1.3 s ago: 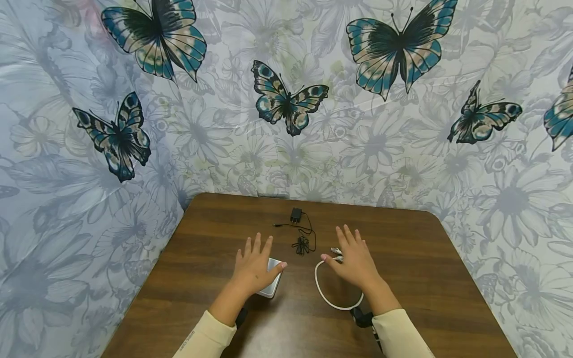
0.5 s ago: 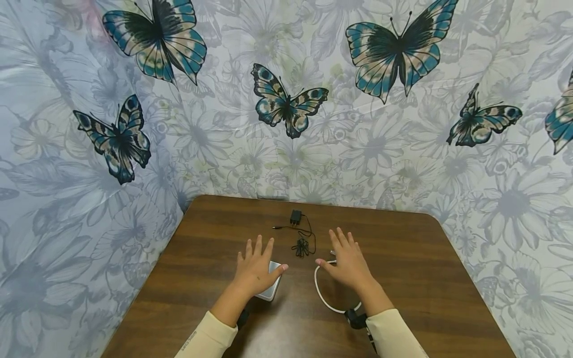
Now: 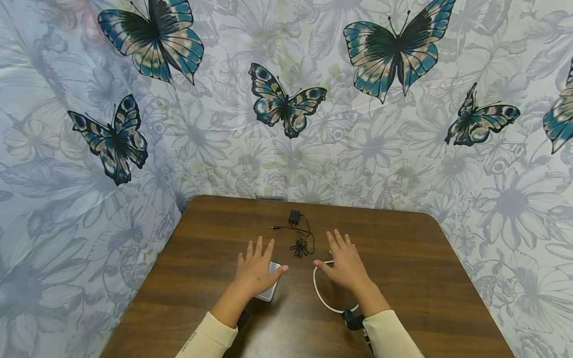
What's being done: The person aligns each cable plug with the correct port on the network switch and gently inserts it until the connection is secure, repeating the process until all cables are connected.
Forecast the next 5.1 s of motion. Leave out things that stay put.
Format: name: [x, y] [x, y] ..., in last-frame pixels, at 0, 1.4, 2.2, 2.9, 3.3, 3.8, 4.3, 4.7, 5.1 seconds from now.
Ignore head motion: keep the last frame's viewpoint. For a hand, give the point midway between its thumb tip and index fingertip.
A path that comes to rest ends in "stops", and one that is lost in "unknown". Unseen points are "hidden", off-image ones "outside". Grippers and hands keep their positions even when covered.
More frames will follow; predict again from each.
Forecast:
right hand: [321, 248] [311, 247] [310, 245] [307, 245] stops

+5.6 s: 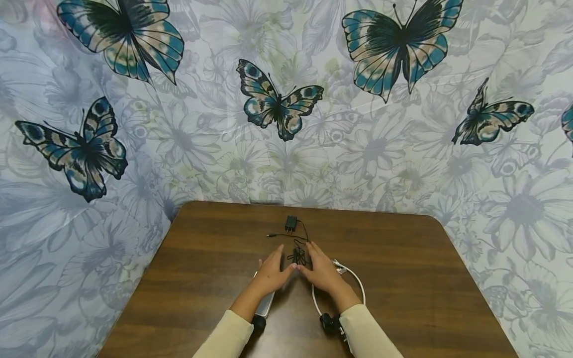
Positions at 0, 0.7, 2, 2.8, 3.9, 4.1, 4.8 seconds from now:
left hand: [288, 256] [293, 259] [293, 264] [295, 264] [298, 270] stops

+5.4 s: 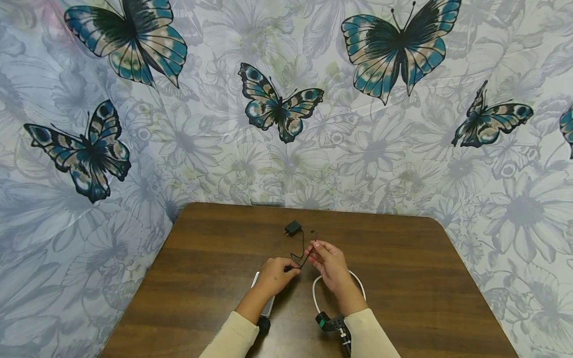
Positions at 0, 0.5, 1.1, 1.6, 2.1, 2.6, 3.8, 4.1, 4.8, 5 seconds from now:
black power adapter with cable: [299, 261] [299, 262] [301, 264] [300, 266] [300, 269] [301, 271] stops
left hand: [300, 273] [299, 274] [301, 274] [302, 275] [301, 277] [303, 277] [290, 272] [288, 275] [283, 281] [280, 281]
right hand: [311, 245] [317, 241] [323, 236] [328, 230] [331, 229] stops

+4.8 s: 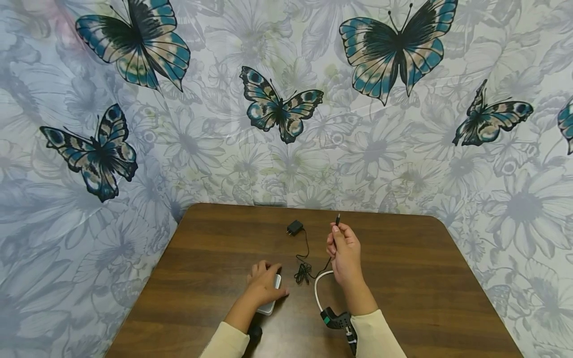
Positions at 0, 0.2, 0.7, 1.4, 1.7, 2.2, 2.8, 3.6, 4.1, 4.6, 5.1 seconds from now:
white network switch: [269, 294] [269, 294] [269, 292] [269, 289] [268, 286] [270, 275] [270, 270] [273, 270] [274, 269] [275, 268] [278, 272]
left hand: [284, 279] [281, 280] [276, 279] [271, 282] [270, 281] [272, 271] [278, 271] [281, 271] [282, 269] stops
right hand: [333, 227] [333, 228] [332, 229] [331, 229] [331, 229] [330, 230] [325, 228] [309, 243] [304, 247] [301, 252] [299, 256]

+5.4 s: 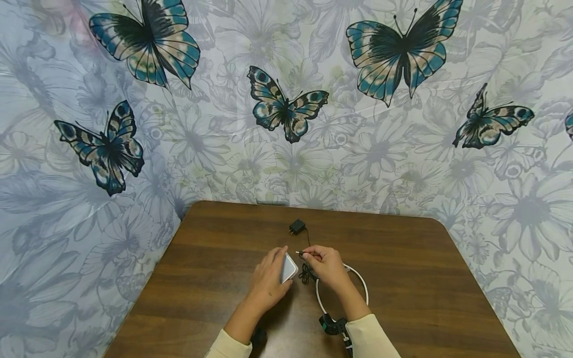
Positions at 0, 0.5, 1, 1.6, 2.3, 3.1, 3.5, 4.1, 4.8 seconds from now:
white network switch: [286, 268] [285, 269] [287, 268] [288, 269] [290, 270] [291, 273] [290, 275] [288, 278] [291, 280]
black power adapter with cable: [306, 270] [306, 270] [305, 270] [306, 271] [307, 271] [307, 270] [307, 271] [305, 273] [306, 258]
left hand: [289, 266] [289, 266] [291, 266] [292, 267] [295, 268] [296, 273] [296, 275] [294, 278] [297, 280]
right hand: [302, 257] [301, 259] [301, 261] [302, 262] [303, 261] [305, 265] [304, 267] [301, 269] [303, 272]

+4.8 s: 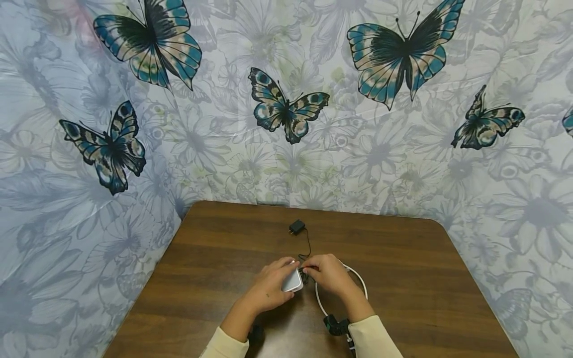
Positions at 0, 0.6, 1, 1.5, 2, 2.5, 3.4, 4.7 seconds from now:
left hand: [297, 281] [299, 279] [297, 282] [297, 284] [300, 282] [299, 281] [291, 272] [286, 271]
right hand: [302, 272] [304, 272] [301, 275] [301, 275] [303, 275] [300, 274] [313, 256] [323, 258]

